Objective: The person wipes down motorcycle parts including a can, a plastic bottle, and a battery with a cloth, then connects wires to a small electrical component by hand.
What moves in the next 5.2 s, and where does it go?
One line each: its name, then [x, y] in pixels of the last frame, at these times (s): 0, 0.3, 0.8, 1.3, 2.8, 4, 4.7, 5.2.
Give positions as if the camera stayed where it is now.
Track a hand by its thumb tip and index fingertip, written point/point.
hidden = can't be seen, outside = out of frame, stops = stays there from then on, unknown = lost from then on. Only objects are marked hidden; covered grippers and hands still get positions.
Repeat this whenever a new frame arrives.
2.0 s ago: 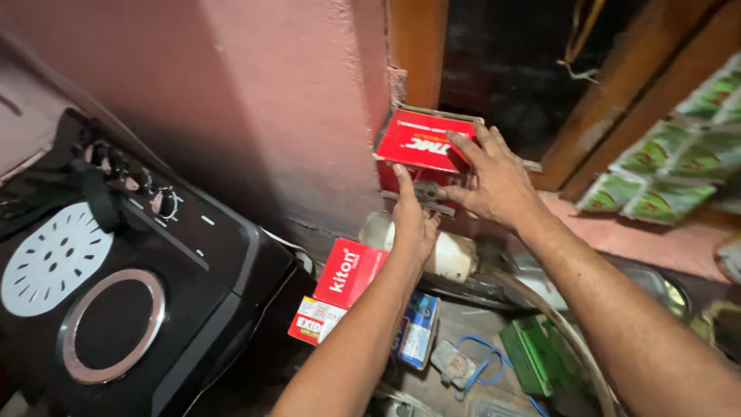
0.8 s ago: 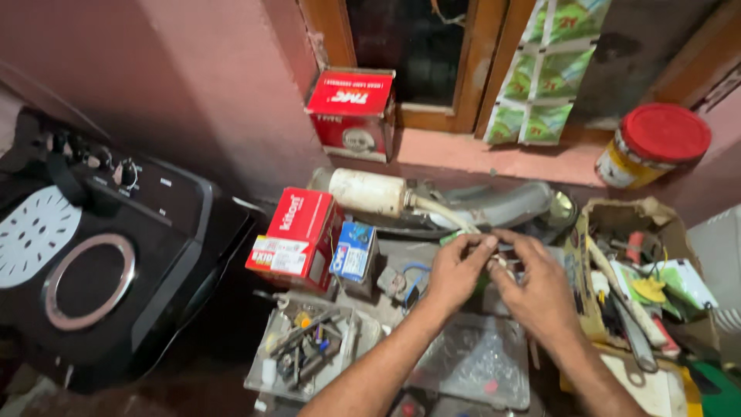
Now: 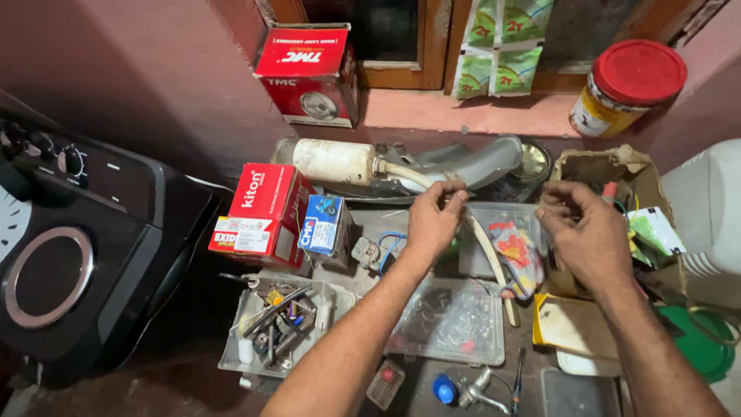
red, white and yellow cloth: [514, 255] [499, 230] [497, 206] [483, 172] [490, 161] hidden [401, 186] [365, 78]
blue paint can with metal lid: [528, 166] [528, 166] [528, 166] [532, 156] [571, 103] [421, 106] [374, 89] [393, 121]
left hand: [463, 196]/[462, 191] [487, 195]/[480, 185] [507, 193]/[502, 185] [507, 179]/[483, 170] [508, 175]/[491, 165] [449, 129]/[396, 94] [401, 115]/[349, 78] [408, 160]/[361, 92]
right hand: [539, 212]/[548, 190] [500, 242]/[513, 220] [516, 190]/[512, 178] [524, 172]/[549, 122] [560, 125]/[600, 46] [465, 149]/[486, 131] [413, 173]/[410, 169] [390, 80]/[377, 62]

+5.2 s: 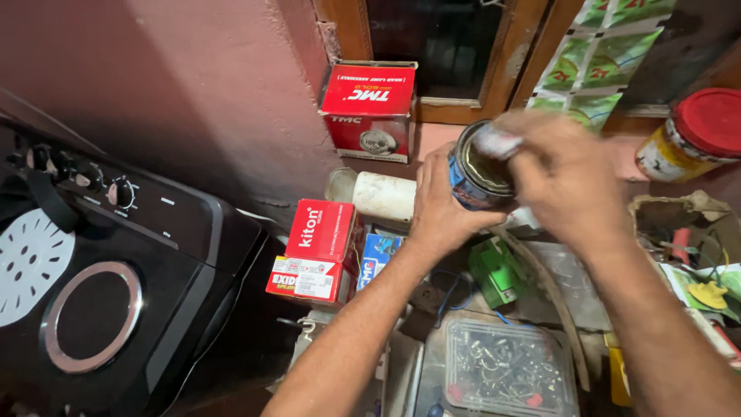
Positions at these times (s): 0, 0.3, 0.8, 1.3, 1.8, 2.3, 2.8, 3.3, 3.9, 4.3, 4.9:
red, white and yellow cloth: [498, 142] [527, 140] [541, 166] [556, 162] [543, 174] [527, 201] [569, 249] [666, 195] [654, 168] [642, 157] [649, 161]
blue paint can with metal lid: [480, 171] [466, 160] [493, 152] [508, 159] [508, 168] [501, 149] [531, 148] [636, 147] [638, 128] [628, 125] [616, 134]
left hand: [503, 216]/[456, 144] [496, 192]/[445, 140] [510, 157]/[479, 120] [505, 132]/[505, 130] [515, 145]/[506, 133] [523, 132]/[481, 118] [573, 158]/[503, 112] [676, 181]/[617, 108] [661, 157]/[620, 95] [636, 151]/[602, 98] [627, 163]/[589, 130]
right hand: [518, 144]/[505, 125] [547, 142]/[527, 143] [568, 106]/[554, 94] [563, 116]/[525, 130] [568, 117]/[544, 124] [540, 168]/[522, 146] [565, 232]/[548, 221] [632, 203]/[669, 163] [636, 173]/[669, 153] [629, 160]/[658, 150] [630, 167]/[675, 152]

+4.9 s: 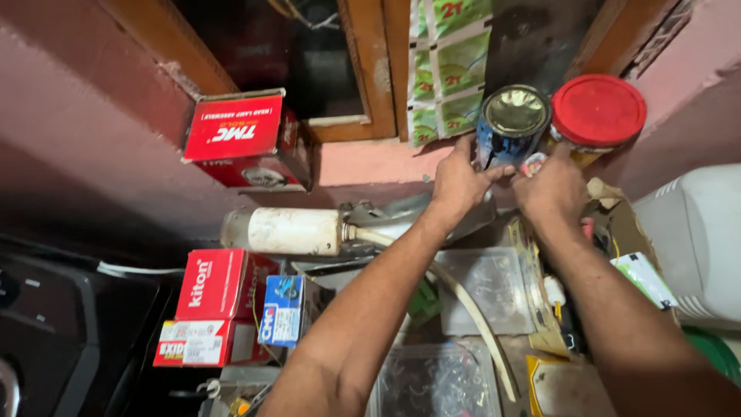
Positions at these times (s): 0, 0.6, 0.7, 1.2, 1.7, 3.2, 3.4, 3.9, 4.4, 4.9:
red, white and yellow cloth: [533, 166] [475, 220] [455, 229] [409, 261] [405, 272] [363, 268] [369, 243] [336, 216] [345, 215] [372, 216]
white plastic bottle with hose: [294, 231] [294, 231] [294, 231] [284, 236] [285, 232] [273, 209] [284, 211] [313, 258] [337, 271] [346, 278]
left hand: [509, 172]/[474, 139] [439, 216]/[419, 198] [426, 226]/[406, 211] [337, 268]/[327, 211] [327, 238]/[326, 214] [304, 236]/[284, 170] [310, 237]/[288, 169] [305, 229]/[309, 202] [324, 244]/[322, 218] [331, 260]/[320, 229]
right hand: [516, 174]/[554, 153] [456, 230]/[475, 213] [436, 237]/[454, 219] [392, 270]/[409, 251] [390, 278]/[408, 263] [349, 280]/[369, 259] [364, 258]/[378, 233] [327, 238]/[348, 216] [338, 230]/[359, 205] [374, 225]/[387, 212]

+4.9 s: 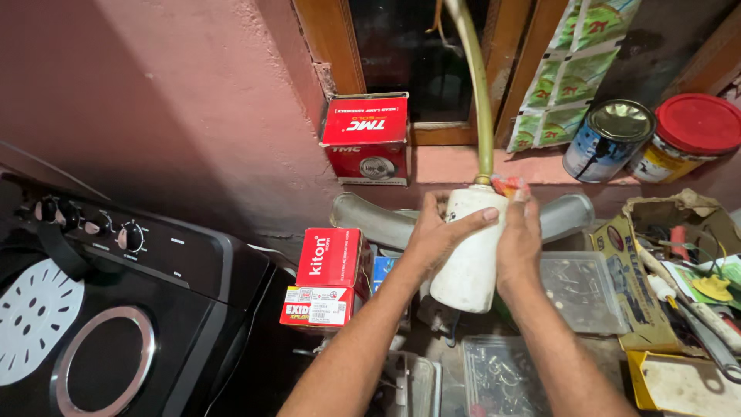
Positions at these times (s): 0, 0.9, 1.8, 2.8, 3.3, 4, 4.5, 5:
red, white and yellow cloth: [509, 188] [509, 193] [521, 211] [560, 222] [539, 260] [527, 256] [526, 236] [517, 199]
white plastic bottle with hose: [469, 249] [488, 272] [488, 296] [488, 289] [498, 295] [488, 300] [491, 294] [473, 299]
left hand: [489, 216]/[457, 199] [481, 212]/[485, 208] [513, 267]/[490, 226] [520, 272]/[498, 225] [530, 284]/[505, 226] [514, 282]/[486, 223] [524, 265]/[484, 225] [502, 261]/[495, 225]
right hand: [519, 192]/[518, 187] [538, 177]/[534, 185] [509, 202]/[518, 206] [568, 197]/[564, 200] [533, 219]/[520, 212] [520, 227]/[511, 222] [532, 222]/[524, 214] [483, 200]/[510, 183]

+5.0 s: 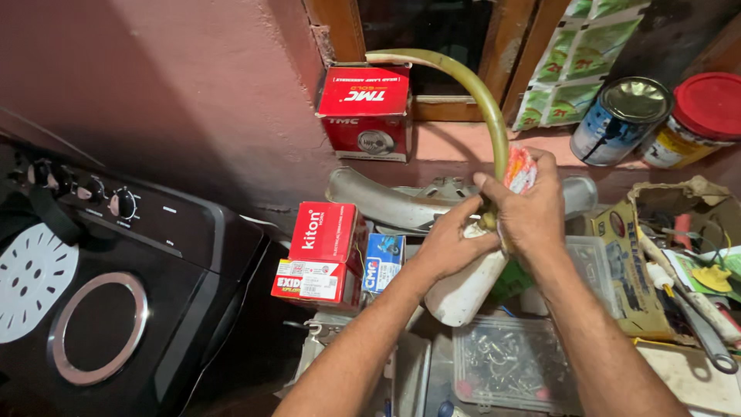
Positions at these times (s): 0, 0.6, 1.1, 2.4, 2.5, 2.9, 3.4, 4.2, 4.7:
red, white and yellow cloth: [520, 174] [511, 117] [527, 180] [586, 220] [584, 220] [565, 226] [688, 233] outside outside
white plastic bottle with hose: [467, 276] [484, 291] [475, 303] [497, 318] [494, 315] [488, 321] [511, 340] [531, 333] [521, 327]
left hand: [500, 239]/[494, 201] [515, 268]/[500, 240] [518, 262]/[527, 240] [527, 301]/[539, 288] [526, 296]/[538, 283] [529, 257]/[536, 232] [574, 273]/[570, 233] [589, 271]/[612, 245] [576, 259]/[592, 232]
right hand: [483, 174]/[514, 157] [484, 137]/[522, 104] [502, 150]/[507, 133] [567, 163]/[575, 158] [570, 161]/[583, 153] [569, 156]/[578, 149] [734, 150]/outside outside outside

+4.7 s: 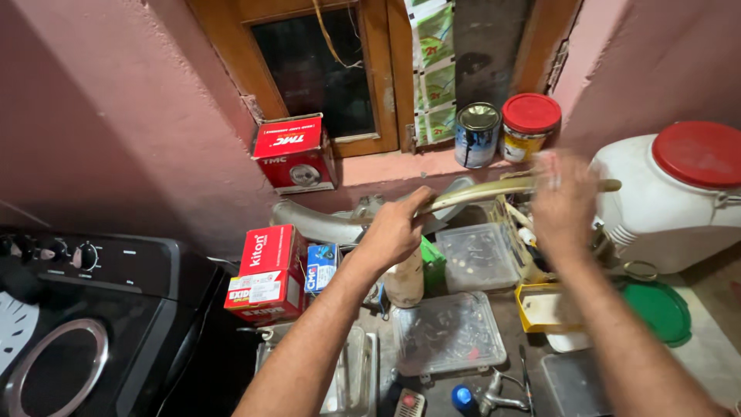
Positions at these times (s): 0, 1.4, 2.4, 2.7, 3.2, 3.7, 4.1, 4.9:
red, white and yellow cloth: [549, 171] [451, 114] [468, 46] [462, 38] [511, 23] [539, 19] [539, 22] [540, 38]
white plastic bottle with hose: [404, 275] [380, 201] [425, 127] [428, 122] [431, 119] [442, 116] stops
left hand: [427, 217]/[431, 196] [397, 198]/[382, 164] [432, 129]/[412, 103] [434, 124]/[412, 101] [438, 118]/[418, 91] [451, 118]/[435, 83] stops
right hand: [541, 161]/[544, 159] [467, 130]/[443, 95] [484, 58]/[462, 29] [482, 49]/[456, 20] [524, 39]/[512, 6] [546, 35]/[537, 2] [544, 37]/[536, 7] [543, 47]/[542, 28]

